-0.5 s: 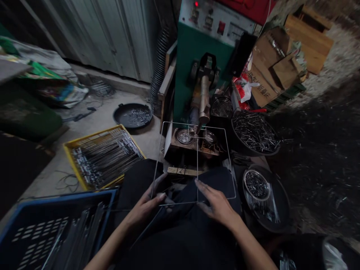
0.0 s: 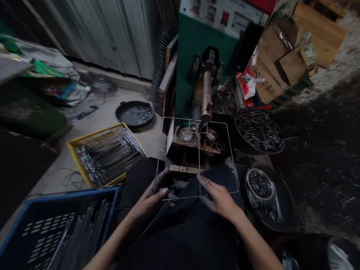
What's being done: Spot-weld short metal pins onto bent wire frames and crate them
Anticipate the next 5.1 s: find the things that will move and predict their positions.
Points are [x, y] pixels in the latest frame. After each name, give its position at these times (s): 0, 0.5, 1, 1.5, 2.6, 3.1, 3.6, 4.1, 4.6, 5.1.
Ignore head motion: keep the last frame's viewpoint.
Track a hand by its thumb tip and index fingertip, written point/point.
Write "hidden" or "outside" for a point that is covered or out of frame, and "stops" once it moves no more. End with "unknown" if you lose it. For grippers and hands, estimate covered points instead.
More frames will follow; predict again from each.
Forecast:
rectangular bent wire frame: [196, 159] [197, 142] [194, 114] [193, 110] [177, 196] [188, 179] [196, 166] [192, 152] [180, 150] [177, 147]
straight metal rod: [200, 161] [199, 147] [195, 115] [195, 111] [188, 191] hidden hidden hidden hidden hidden
short metal pin: hidden hidden hidden hidden hidden hidden hidden [232, 159] [198, 140] [195, 138]
left hand: [167, 189]/[165, 170] [172, 167]/[168, 152] [173, 132]/[171, 120] [173, 128]/[170, 116] unknown
right hand: [203, 197]/[197, 176] [201, 175]/[199, 159] [206, 137]/[207, 127] [205, 133]/[207, 126] [224, 203]/[221, 206] [264, 183]/[264, 182] unknown

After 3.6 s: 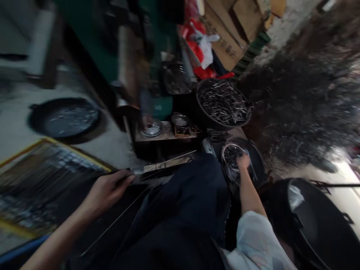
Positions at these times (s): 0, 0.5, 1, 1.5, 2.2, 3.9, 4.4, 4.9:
rectangular bent wire frame: [155, 171] [141, 158] [120, 162] [110, 162] [110, 157] hidden hidden [138, 168]
short metal pin: hidden [200, 146] [145, 140] [138, 139] [139, 134] hidden hidden hidden
left hand: [135, 179]/[133, 182] [118, 171]/[122, 176] [89, 188]/[95, 190] [78, 197]/[83, 196] [79, 192]/[85, 194] unknown

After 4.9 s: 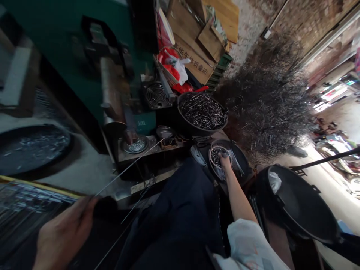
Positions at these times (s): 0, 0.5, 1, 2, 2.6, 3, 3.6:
rectangular bent wire frame: [127, 184] [128, 173] [131, 168] [136, 150] [131, 141] [129, 141] [137, 136]
short metal pin: hidden [196, 159] [154, 175] [130, 155] [127, 149] [125, 148] [133, 142]
left hand: [92, 202]/[99, 196] [98, 196]/[100, 194] [106, 190]/[111, 188] [117, 172]/[123, 170] [114, 167]/[119, 165] [111, 167]/[118, 164] [116, 154]/[122, 156]

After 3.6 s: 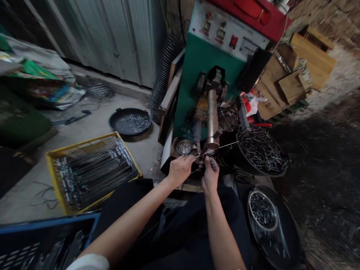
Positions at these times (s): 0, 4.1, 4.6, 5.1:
small H-shaped wire bracket: hidden hidden [276, 165] [235, 240]
right hand: [207, 157]/[204, 162] [260, 159]/[260, 158] [275, 162]/[272, 162] [243, 250]/[245, 252]

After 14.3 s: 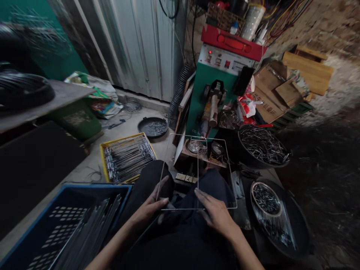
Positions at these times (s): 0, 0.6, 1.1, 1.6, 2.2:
rectangular bent wire frame: [197, 173] [202, 171] [204, 170] [203, 160] [203, 156]
small H-shaped wire bracket: [199, 144] [207, 141] [206, 142] [205, 134] [205, 132]
straight metal rod: [198, 176] [204, 176] [205, 173] [205, 163] [205, 159]
left hand: [168, 198]/[166, 181] [173, 195]/[171, 179] [175, 191]/[173, 176] [178, 179]/[174, 166] [181, 174]/[175, 161]
right hand: [202, 212]/[194, 191] [206, 212]/[200, 191] [206, 207]/[201, 187] [207, 193]/[202, 175] [207, 186]/[203, 170]

